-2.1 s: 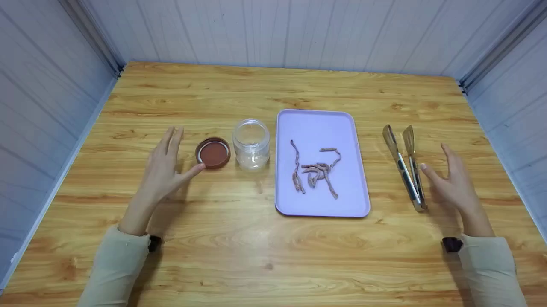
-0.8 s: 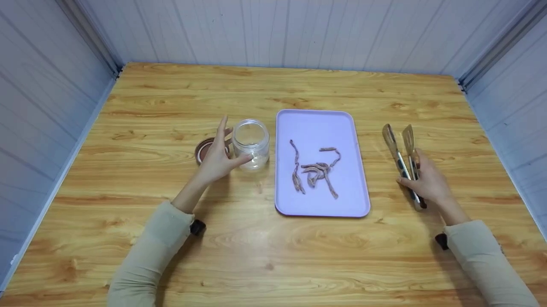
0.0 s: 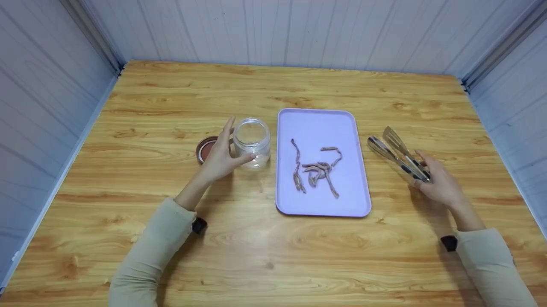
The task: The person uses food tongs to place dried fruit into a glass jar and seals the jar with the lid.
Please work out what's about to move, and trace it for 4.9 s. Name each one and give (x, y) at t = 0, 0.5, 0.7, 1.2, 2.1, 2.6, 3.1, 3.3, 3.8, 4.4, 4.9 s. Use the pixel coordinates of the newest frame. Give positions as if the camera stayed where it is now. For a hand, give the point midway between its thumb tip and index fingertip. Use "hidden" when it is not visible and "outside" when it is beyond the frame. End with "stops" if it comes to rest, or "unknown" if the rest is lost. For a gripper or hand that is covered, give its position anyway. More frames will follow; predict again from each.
metal food tongs: (403, 159) (407, 155) (406, 155) (399, 155) (376, 167) (372, 164) (371, 158) (370, 159) (368, 161) (370, 158) (381, 148)
hook-shaped dried fruit strip: (338, 151) (338, 151) (338, 151) (338, 151) (338, 151) (338, 151) (338, 151) (338, 151) (336, 153) (336, 151) (344, 136)
right hand: (412, 164) (416, 163) (416, 163) (409, 164) (389, 174) (384, 170) (383, 166) (381, 167) (382, 168) (383, 166) (392, 156)

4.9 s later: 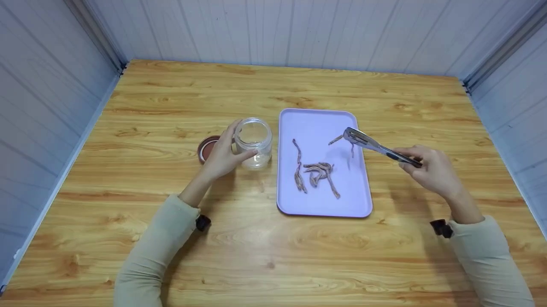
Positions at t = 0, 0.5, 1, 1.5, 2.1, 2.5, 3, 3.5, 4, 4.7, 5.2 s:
metal food tongs: (382, 148) (387, 138) (376, 123) (347, 113) (310, 112) (295, 118) (289, 121) (309, 115) (335, 124) (339, 144) (327, 149)
hook-shaped dried fruit strip: (345, 136) (347, 125) (335, 110) (305, 104) (269, 105) (255, 117) (260, 157) stops
right hand: (393, 157) (398, 146) (388, 132) (361, 120) (323, 119) (309, 123) (304, 125) (323, 121) (349, 130) (352, 150) (340, 154)

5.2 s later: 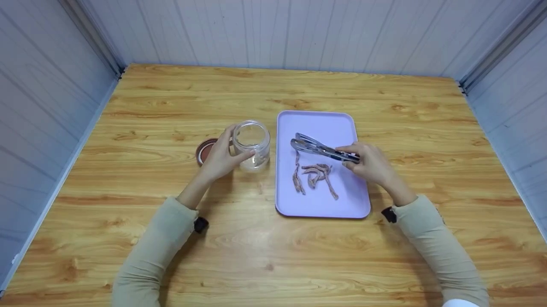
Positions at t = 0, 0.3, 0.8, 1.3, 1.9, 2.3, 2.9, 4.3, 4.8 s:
metal food tongs: (325, 150) (322, 150) (321, 151) (324, 150) (320, 152) (320, 151) (329, 140) (296, 123) (290, 128)
thin wavy dried fruit strip: (297, 153) (297, 153) (298, 155) (297, 154) (298, 155) (298, 154) (300, 137) (263, 122) (260, 131)
right hand: (337, 156) (334, 156) (333, 157) (335, 156) (332, 157) (332, 157) (340, 146) (310, 129) (303, 133)

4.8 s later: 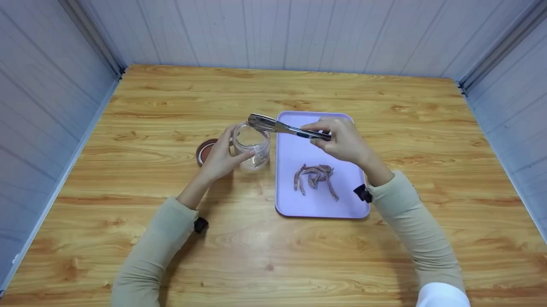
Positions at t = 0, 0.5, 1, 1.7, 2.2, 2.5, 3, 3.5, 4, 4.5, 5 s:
metal food tongs: (290, 129) (296, 126) (331, 138) (340, 162) (335, 163) (333, 164) (332, 165) (340, 157) (339, 155) (335, 156) (334, 157)
dried fruit strip with a thick end: (297, 177) (297, 177) (297, 177) (297, 177) (297, 177) (293, 177) (290, 173) (294, 160) stops
curled dried fruit strip: (326, 168) (326, 168) (326, 168) (326, 168) hidden hidden hidden (317, 164) (320, 160) (323, 156) (326, 153)
right hand: (303, 133) (310, 132) (344, 144) (353, 165) (348, 164) (345, 164) (345, 165) (351, 160) (351, 157) (348, 158) (347, 158)

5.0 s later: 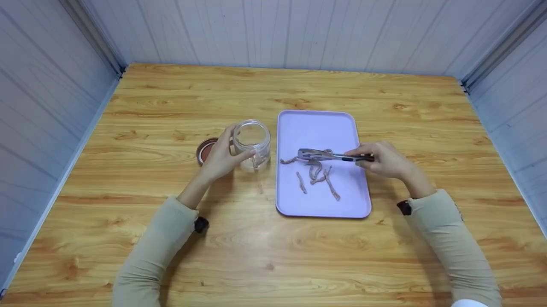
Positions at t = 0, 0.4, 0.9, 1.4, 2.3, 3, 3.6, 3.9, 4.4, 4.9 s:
metal food tongs: (335, 156) (338, 154) (341, 146) (343, 134) (314, 122) (307, 126) (338, 139) (354, 151) (371, 167) (367, 170)
dried fruit strip with a thick end: (292, 159) (294, 157) (295, 146) (293, 133) (261, 126) hidden hidden hidden hidden hidden
right hand: (348, 158) (351, 156) (355, 150) (358, 138) (330, 127) (322, 129) (352, 145) (367, 156) (384, 172) (379, 175)

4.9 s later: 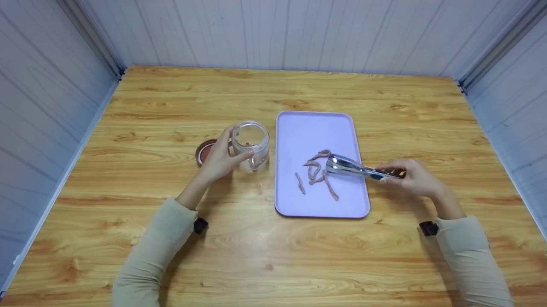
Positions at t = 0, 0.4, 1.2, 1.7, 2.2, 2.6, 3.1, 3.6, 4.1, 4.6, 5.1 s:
metal food tongs: (365, 170) (364, 171) (366, 160) (369, 148) (365, 141) (355, 135) (336, 126) (317, 118) (300, 122) (293, 132) (309, 130)
slender dried fruit strip: (322, 179) (322, 179) (322, 166) (323, 147) (318, 142) (308, 135) (289, 128) (271, 119) (253, 125) (250, 143) hidden
right hand: (377, 175) (376, 176) (381, 167) (384, 155) (380, 149) (370, 142) (352, 134) (334, 127) (314, 129) (307, 137) (322, 136)

